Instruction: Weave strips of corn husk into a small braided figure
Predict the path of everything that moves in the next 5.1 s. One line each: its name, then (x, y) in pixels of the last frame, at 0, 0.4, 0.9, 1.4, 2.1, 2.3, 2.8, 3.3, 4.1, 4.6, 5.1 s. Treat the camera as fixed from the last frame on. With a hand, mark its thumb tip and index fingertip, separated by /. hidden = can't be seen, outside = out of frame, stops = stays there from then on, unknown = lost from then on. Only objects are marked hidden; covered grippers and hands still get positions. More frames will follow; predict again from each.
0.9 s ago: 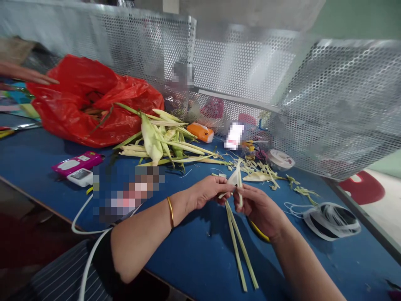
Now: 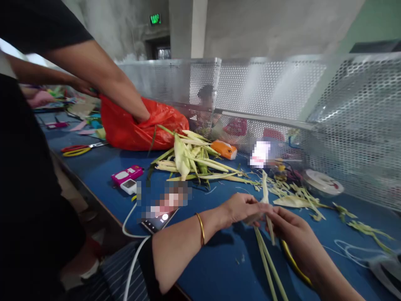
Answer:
pale corn husk bundle: (264, 207) (258, 204) (261, 202) (265, 212) (257, 210) (259, 203) (246, 198) (235, 198) (258, 213) (259, 224) (273, 220)
left hand: (278, 211)/(262, 213) (269, 210)/(259, 210) (273, 211)/(260, 211) (279, 223)/(266, 220) (274, 202)/(262, 211) (274, 203)/(264, 214) (262, 194)/(258, 204) (248, 186)/(248, 196) (263, 202)/(268, 207) (276, 211)/(274, 216) (284, 226)/(285, 238)
right hand: (263, 210)/(265, 219) (259, 212)/(260, 222) (263, 213)/(267, 219) (268, 209)/(271, 218) (264, 208)/(269, 219) (265, 208)/(270, 219) (286, 209)/(294, 216) (315, 208)/(324, 214) (261, 207)/(264, 217) (275, 202)/(274, 206) (295, 199)/(291, 200)

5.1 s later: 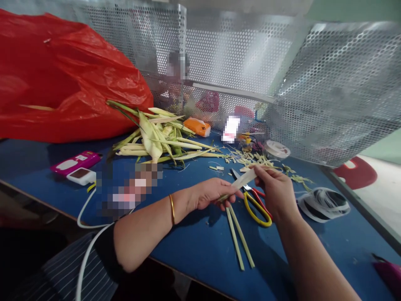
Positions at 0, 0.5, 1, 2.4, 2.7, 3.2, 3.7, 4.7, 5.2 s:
pale corn husk bundle: (236, 186) (233, 173) (239, 175) (228, 190) (224, 188) (220, 188) (223, 192) (223, 200) (214, 178)
left hand: (244, 189)/(244, 198) (233, 180)/(237, 188) (242, 181)/(237, 194) (244, 176)/(243, 188) (239, 177)/(241, 189) (234, 176)/(235, 181) (242, 176)/(239, 184) (243, 186)/(245, 193) (219, 161)/(224, 164)
right hand: (253, 165)/(250, 167) (263, 161)/(258, 163) (243, 169)/(241, 172) (243, 169)/(248, 177) (244, 168)/(245, 174) (275, 163)/(270, 165) unknown

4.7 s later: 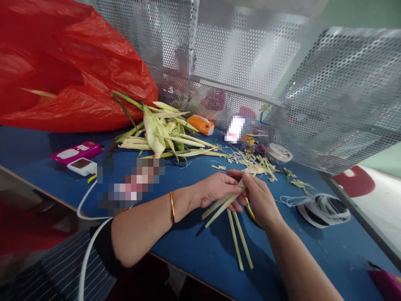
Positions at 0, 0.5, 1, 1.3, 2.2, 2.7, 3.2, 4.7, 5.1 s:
pale corn husk bundle: (226, 200) (217, 176) (218, 177) (218, 179) (212, 187) (220, 192) (223, 196) (211, 185) (212, 187)
narrow corn husk strip: (242, 237) (242, 237) (242, 237) (242, 237) (242, 237) (235, 201) (223, 199) hidden hidden
narrow corn husk strip: (235, 239) (235, 239) (235, 239) (235, 239) (235, 239) (235, 239) (235, 239) (235, 239) (234, 213)
left hand: (246, 186)/(248, 194) (223, 160)/(228, 163) (224, 162)/(229, 164) (224, 163)/(228, 164) (221, 164)/(226, 168) (234, 173)/(238, 179) (236, 175)/(238, 181) (222, 167)/(224, 171) (223, 167)/(227, 173)
right hand: (244, 169)/(230, 172) (213, 190)/(210, 196) (211, 189)/(208, 198) (212, 188)/(210, 200) (236, 200)/(234, 204) (242, 178)/(244, 183) (235, 176)/(236, 181) (226, 193)/(232, 198) (232, 187)/(235, 193)

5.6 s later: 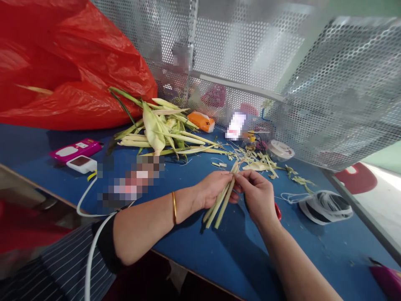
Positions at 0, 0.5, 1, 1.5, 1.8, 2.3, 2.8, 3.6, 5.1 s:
pale corn husk bundle: (224, 195) (221, 190) (227, 184) (232, 180) (226, 185) (216, 188) (216, 191) (218, 193) (214, 190)
red and yellow scissors: (269, 207) (269, 207) (269, 207) (269, 207) (269, 207) (269, 207) (269, 207) (269, 207) (256, 198)
thin white thread: hidden hidden hidden hidden hidden (284, 184) (283, 174) (388, 217) (271, 187)
left hand: (236, 178)/(243, 181) (234, 176)/(235, 180) (242, 175)/(241, 185) (244, 172)/(244, 187) (248, 174)/(243, 186) (233, 171)/(233, 177) (232, 174)/(235, 180) (236, 177)/(238, 183) (231, 174)/(233, 179)
right hand: (234, 173)/(238, 180) (234, 173)/(237, 178) (240, 170)/(236, 172) (244, 169)/(243, 174) (244, 168)/(243, 171) (281, 194)/(276, 197) (285, 172)/(281, 176) outside (264, 213)/(259, 191)

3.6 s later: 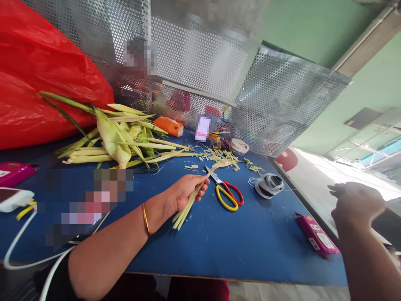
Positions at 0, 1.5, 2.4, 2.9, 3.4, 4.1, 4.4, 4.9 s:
pale corn husk bundle: (192, 196) (189, 195) (189, 195) (187, 191) (186, 190) (196, 195) (194, 192) (190, 191)
red and yellow scissors: (226, 191) (225, 193) (254, 219) (257, 222) (260, 210) stops
thin white thread: (301, 186) (234, 181) hidden hidden hidden hidden hidden (206, 176)
left hand: (206, 178)/(208, 184) (202, 176)/(204, 181) (204, 177)/(205, 182) (201, 173)/(202, 177) (204, 172)/(203, 179) (216, 179)/(214, 189) (209, 174)/(209, 180) (206, 172)/(209, 177)
right hand: (348, 176)/(329, 174) (232, 204)/(227, 186) (253, 202)/(242, 207) (250, 217)/(250, 208) (229, 187)/(225, 182) (211, 175)/(213, 182) (207, 176)/(202, 175) (211, 173)/(209, 181)

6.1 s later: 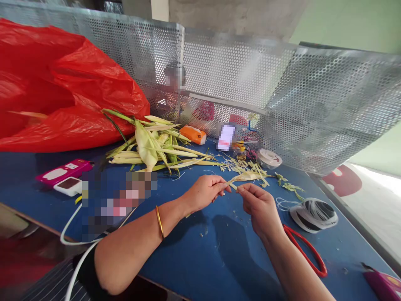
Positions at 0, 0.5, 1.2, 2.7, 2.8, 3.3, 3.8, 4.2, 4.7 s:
pale corn husk bundle: (221, 187) (218, 183) (209, 198) (211, 195) (218, 201) (218, 182) (211, 195) (229, 190) (215, 192)
thin white thread: (233, 187) (224, 189) (224, 190) (223, 194) (230, 193) (224, 188) (224, 193) (234, 190) (226, 191)
left hand: (228, 183)/(230, 192) (224, 181)/(226, 186) (227, 184)/(227, 185) (222, 193)/(226, 198) (226, 201)/(229, 207) (222, 180)/(222, 181) (221, 194)/(225, 199) (232, 190)/(232, 192) (223, 189)/(228, 192)
right hand: (237, 186)/(239, 194) (229, 194)/(226, 201) (228, 194)/(227, 203) (229, 198)/(225, 206) (236, 191)/(235, 199) (227, 195)/(226, 203) (229, 197)/(224, 205) (237, 189)/(238, 196) (231, 192)/(227, 200)

